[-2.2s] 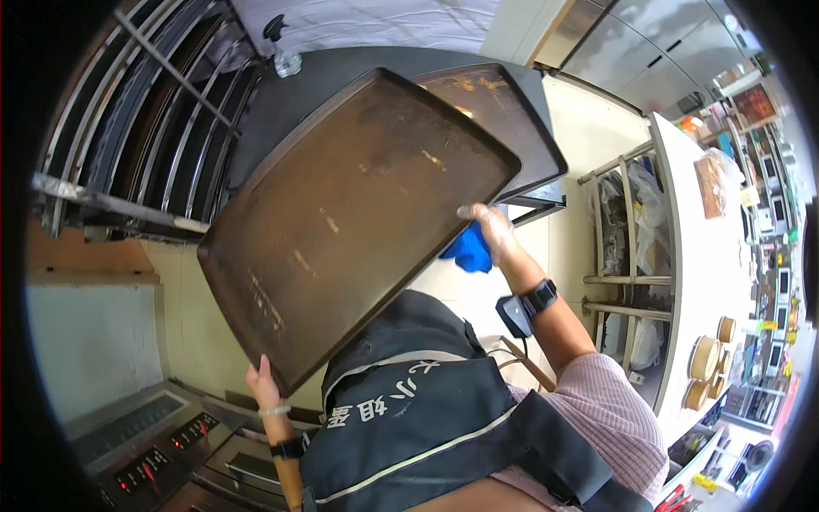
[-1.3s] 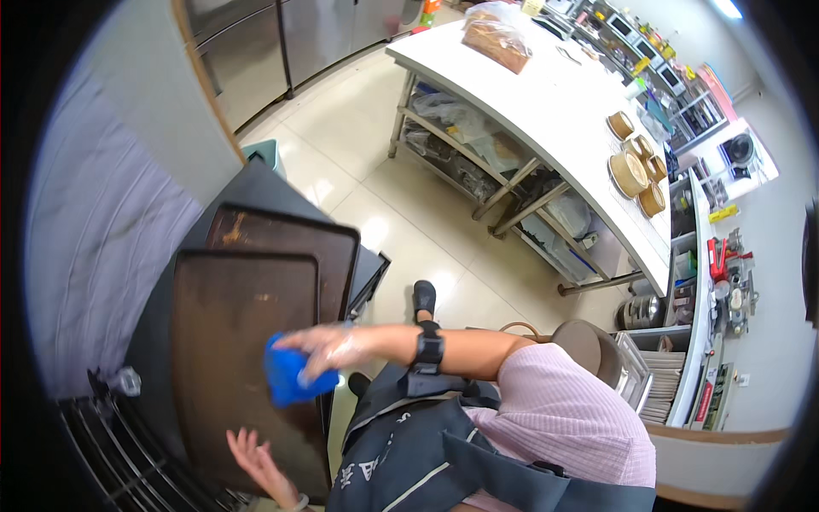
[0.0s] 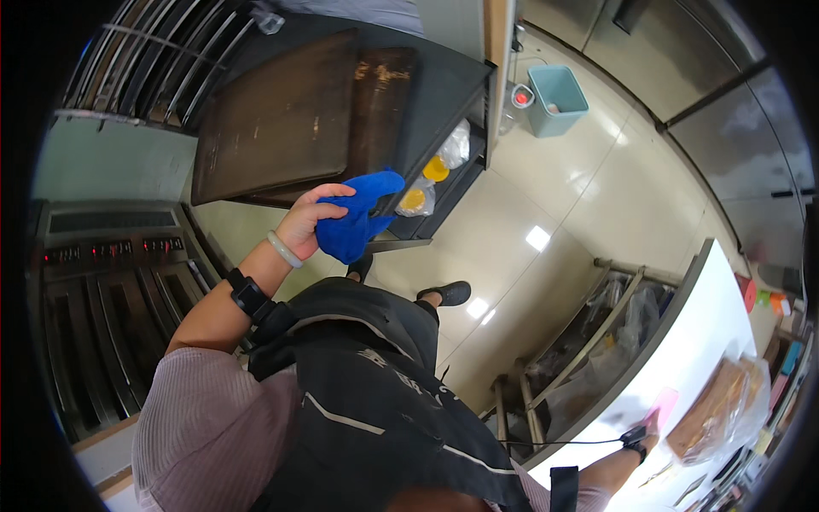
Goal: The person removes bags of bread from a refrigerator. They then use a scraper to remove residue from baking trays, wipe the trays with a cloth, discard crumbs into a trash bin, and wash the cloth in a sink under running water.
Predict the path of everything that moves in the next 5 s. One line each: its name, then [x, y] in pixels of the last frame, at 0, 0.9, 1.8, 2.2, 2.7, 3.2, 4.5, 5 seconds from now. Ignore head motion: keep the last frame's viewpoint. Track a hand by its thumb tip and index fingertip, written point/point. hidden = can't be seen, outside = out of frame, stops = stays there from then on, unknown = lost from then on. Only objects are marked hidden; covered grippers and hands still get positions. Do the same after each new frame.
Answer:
dark baking tray with thin streaks: [279, 118] [309, 138] [305, 144] [299, 138] [286, 132] [283, 131] [284, 129] [288, 126]
blue cloth: [356, 215] [210, 218] [207, 223] [210, 218] stops
pink plastic scraper: [665, 407] [238, 168] [252, 115] [221, 121] [211, 135] [206, 136] [180, 154] [148, 171]
left hand: [341, 202]/[350, 193] [208, 200]/[208, 190] [205, 205]/[204, 196] [206, 203]/[206, 195] stops
right hand: [664, 411]/[657, 408] [328, 174]/[334, 170] [345, 126]/[349, 120] [315, 131]/[320, 126] [299, 137]/[303, 132] [288, 137]/[294, 135] [256, 141]/[265, 135] [226, 162]/[227, 153]

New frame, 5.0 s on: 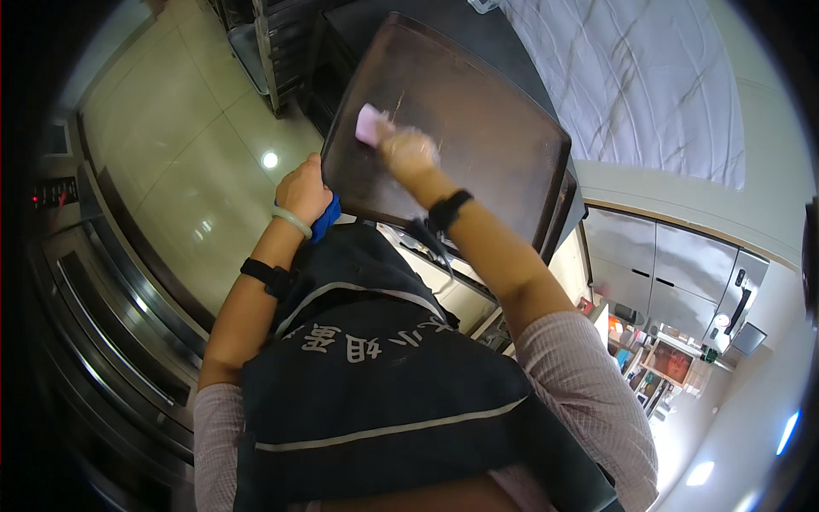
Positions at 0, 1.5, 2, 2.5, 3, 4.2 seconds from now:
dark baking tray with thin streaks: [445, 138] [450, 144] [450, 144] [450, 144] [450, 144] [440, 156]
blue cloth: [326, 216] [317, 183] [492, 215] [562, 302] [574, 281] [384, 148]
pink plastic scraper: [372, 125] [473, 152] [628, 284] [583, 373] [624, 382] hidden
left hand: [319, 185]/[316, 169] [315, 140]/[325, 133] [525, 207]/[532, 199] [571, 295]/[567, 296] [575, 273]/[574, 276] [345, 216]/[348, 209]
right hand: [387, 148]/[381, 128] [441, 166]/[438, 160] [514, 229]/[506, 214] [569, 376]/[564, 371] [566, 287]/[579, 272] [367, 153]/[367, 111]

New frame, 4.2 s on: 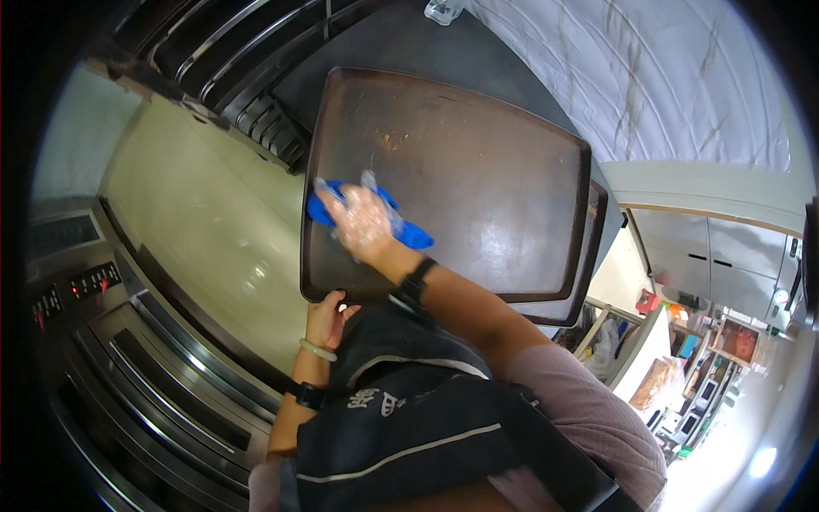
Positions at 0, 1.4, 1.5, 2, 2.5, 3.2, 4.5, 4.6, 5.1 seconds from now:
dark baking tray with thin streaks: [445, 192] [400, 167] [397, 167] [429, 167] [446, 182] [448, 188] [468, 178] [442, 175] [391, 180]
blue cloth: [365, 212] [593, 239] [592, 231] [538, 257] [579, 170] [572, 253] [589, 203] [591, 212] [532, 260]
left hand: [340, 290]/[343, 282] [355, 383]/[334, 329] [375, 404]/[352, 355] [428, 440]/[412, 394] outside/[531, 511] outside/[617, 474] outside outside [210, 494]/[189, 455]
right hand: [348, 222]/[335, 178] [609, 235]/[596, 220] [609, 238]/[614, 201] [545, 227]/[560, 216] [580, 158]/[600, 144] [545, 273]/[580, 256] [584, 220]/[599, 207] [586, 224]/[602, 213] [525, 277]/[535, 260]

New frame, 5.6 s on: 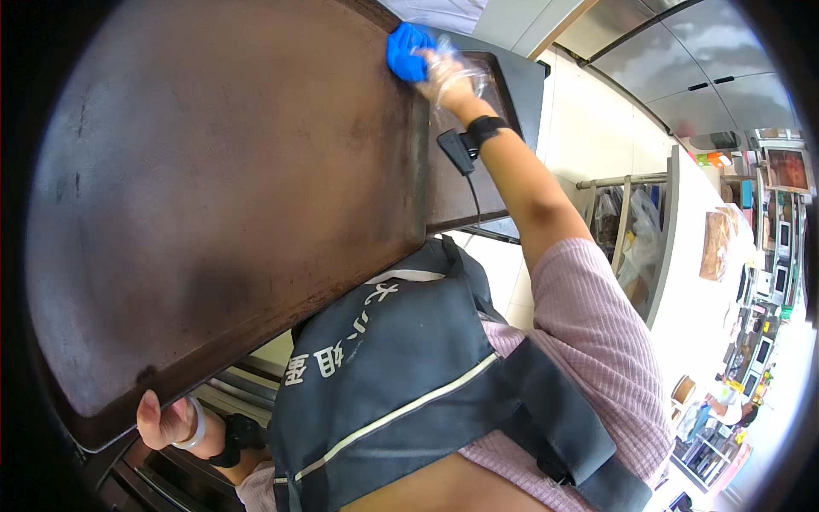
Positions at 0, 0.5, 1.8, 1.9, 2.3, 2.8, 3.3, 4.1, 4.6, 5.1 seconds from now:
dark baking tray with thin streaks: [237, 186] [231, 210] [193, 259] [204, 259] [206, 255] [162, 216] [208, 230] [242, 279] [185, 274] [200, 344]
blue cloth: [409, 52] [409, 186] [179, 375] [242, 331] [411, 146] [255, 85] [230, 52] [428, 168] [391, 142] [193, 239]
left hand: [149, 407]/[145, 382] [195, 411]/[178, 409] [192, 402]/[196, 404] [193, 403]/[194, 402] [207, 407]/[215, 406] [206, 399]/[196, 384] [222, 404]/[211, 396] [260, 452]/[251, 427] [237, 459]/[215, 444] [246, 457]/[253, 449]
right hand: [422, 83]/[427, 52] [432, 186]/[421, 168] [235, 379]/[189, 373] [294, 334]/[248, 327] [404, 169]/[399, 142] [228, 115]/[248, 79] [235, 81]/[240, 45] [422, 171]/[422, 152] [370, 140]/[375, 132] [196, 254]/[191, 230]

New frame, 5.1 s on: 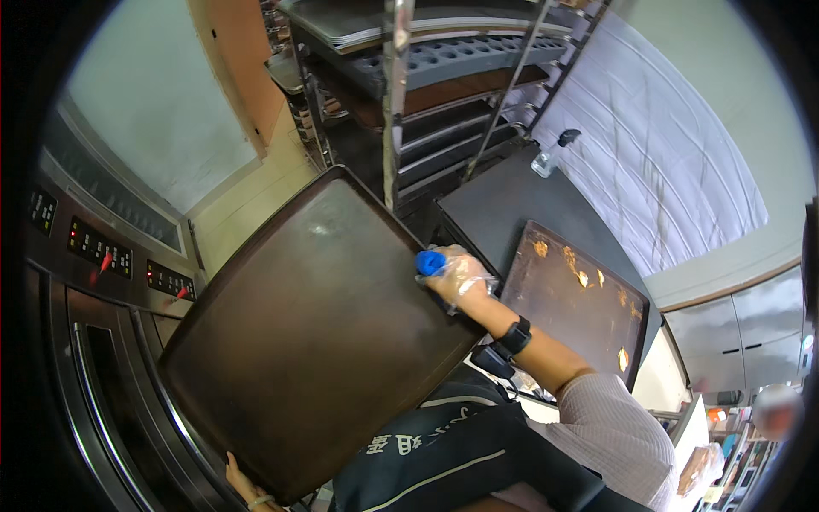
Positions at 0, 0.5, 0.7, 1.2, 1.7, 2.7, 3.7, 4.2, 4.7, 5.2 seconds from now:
dark baking tray with thin streaks: [320, 335] [241, 275] [243, 242] [264, 197] [315, 173] hidden hidden hidden hidden hidden
dark baking tray with chunks of bread residue: [573, 305] [573, 305] [573, 305] [573, 305] [573, 305] [587, 342] [693, 433] [716, 438] [714, 440] [700, 444]
blue cloth: [431, 264] [320, 185] [331, 164] [366, 156] [323, 214] [553, 432] [657, 472] [692, 494] [685, 480] [680, 475]
left hand: [227, 451]/[235, 448] [181, 403]/[195, 399] [174, 346]/[187, 348] [186, 252]/[195, 265] [268, 216]/[274, 213] [482, 299]/[484, 308] [601, 395]/[593, 388] [679, 406]/[674, 407] [684, 394]/[680, 390] [683, 392]/[678, 383]
right hand: [424, 277]/[433, 255] [319, 197]/[334, 190] [330, 172]/[338, 163] [362, 159]/[375, 156] [309, 213]/[324, 203] [580, 419]/[556, 417] [667, 461]/[666, 456] [700, 491]/[698, 490] [692, 479]/[692, 476] [688, 473]/[687, 469]

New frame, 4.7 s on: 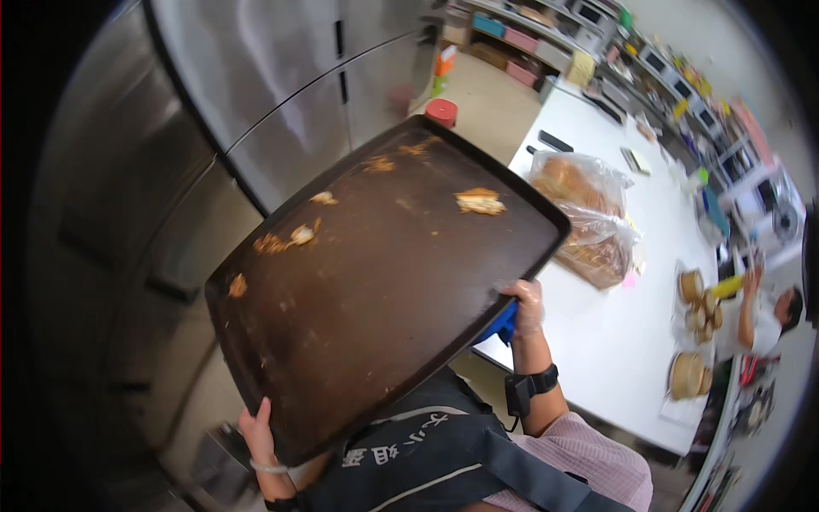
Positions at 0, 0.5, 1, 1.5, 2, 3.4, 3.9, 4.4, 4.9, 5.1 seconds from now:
dark baking tray with chunks of bread residue: [377, 288] [428, 292] [347, 466] [320, 492] [422, 210] outside outside [630, 25] [638, 45] [642, 54]
blue cloth: [499, 325] [481, 328] [435, 423] [433, 425] [464, 265] [490, 35] [567, 56] [626, 90] [644, 111] [643, 116]
left hand: [264, 399]/[262, 393] [259, 408]/[251, 404] [244, 381]/[246, 375] [258, 377]/[259, 368] [277, 337]/[280, 342] outside [524, 10]/[529, 17] [582, 37]/[583, 39] [602, 47]/[600, 47] [611, 54]/[607, 53]
right hand: [510, 291]/[502, 285] [487, 298]/[475, 292] [459, 401]/[458, 380] [465, 403]/[466, 380] [466, 227]/[460, 210] [505, 34]/[504, 34] [583, 59]/[586, 63] [641, 92]/[640, 95] [650, 109]/[649, 113] [649, 113]/[647, 117]

